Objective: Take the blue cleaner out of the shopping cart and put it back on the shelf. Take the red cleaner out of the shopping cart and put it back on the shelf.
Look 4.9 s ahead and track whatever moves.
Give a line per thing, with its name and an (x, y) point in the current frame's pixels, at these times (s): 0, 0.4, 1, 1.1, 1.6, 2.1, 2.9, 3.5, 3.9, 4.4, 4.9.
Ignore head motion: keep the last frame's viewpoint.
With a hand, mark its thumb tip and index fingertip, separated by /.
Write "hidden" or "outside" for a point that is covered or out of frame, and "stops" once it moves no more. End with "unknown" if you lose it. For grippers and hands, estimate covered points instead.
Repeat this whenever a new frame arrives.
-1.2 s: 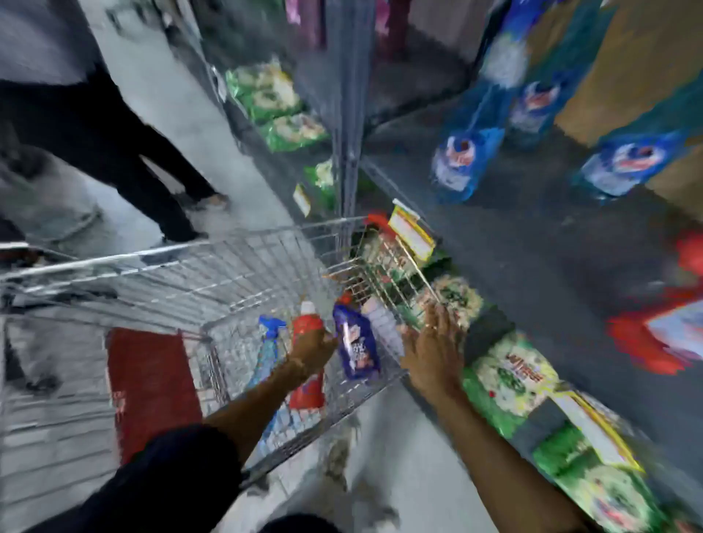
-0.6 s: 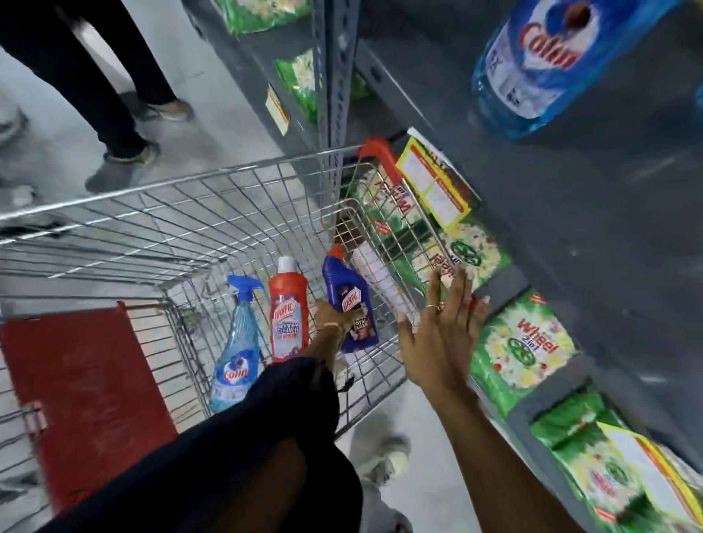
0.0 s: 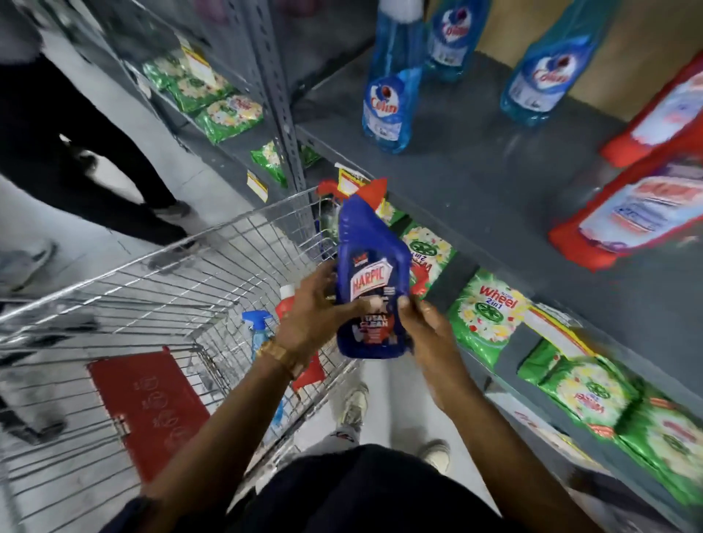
dark blue Harpic toilet cleaner bottle: (372, 280) (588, 400) outside outside outside outside stops
red Harpic bathroom cleaner bottle: (288, 310) (288, 310) (288, 310) (288, 310) (288, 310) (288, 310) (296, 334) (295, 309) (398, 298) (664, 379) outside
left hand: (376, 300)/(364, 270) (515, 353)/(539, 352) outside outside outside outside (299, 348)/(288, 353) (297, 319)/(288, 318) (375, 346)/(370, 311) (651, 418)/(661, 368) outside
right hand: (398, 299)/(384, 298) (595, 413)/(558, 395) outside outside outside outside (331, 311)/(334, 310) (321, 302)/(327, 299) (423, 325)/(404, 315) outside/(687, 392) outside

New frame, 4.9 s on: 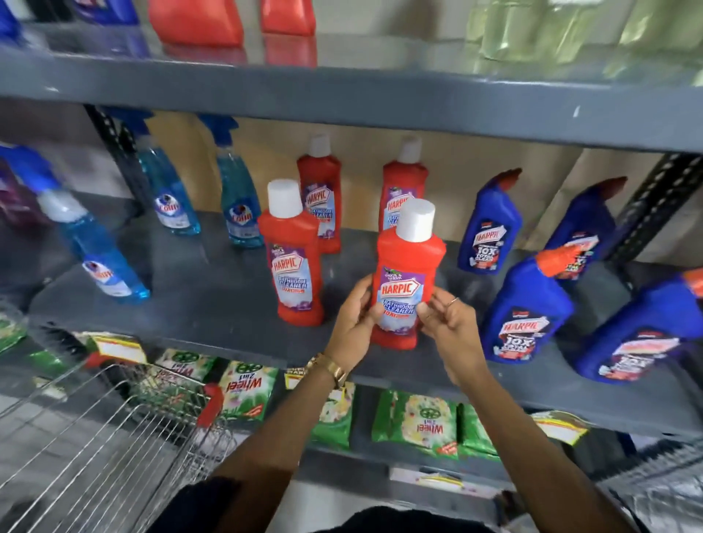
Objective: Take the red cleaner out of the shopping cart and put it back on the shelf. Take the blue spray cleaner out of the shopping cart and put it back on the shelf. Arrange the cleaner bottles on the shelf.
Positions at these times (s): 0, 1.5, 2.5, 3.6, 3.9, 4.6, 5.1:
red Harpic bathroom cleaner bottle: (404, 280) hidden (400, 268) (400, 268) (400, 268) (409, 266) (401, 271)
blue Colin spray bottle: hidden outside (68, 419) (199, 250) (199, 245) (194, 250) (194, 250)
left hand: (398, 294)/(380, 278) outside (49, 488)/(42, 455) (184, 283)/(182, 258) (186, 279)/(182, 255) (361, 398)/(360, 366) (402, 412)/(404, 375)
right hand: (415, 306)/(410, 286) (101, 527)/(108, 523) (74, 445)/(83, 438) (207, 281)/(215, 262) (207, 277)/(219, 258) (380, 321)/(393, 302) (383, 329)/(390, 300)

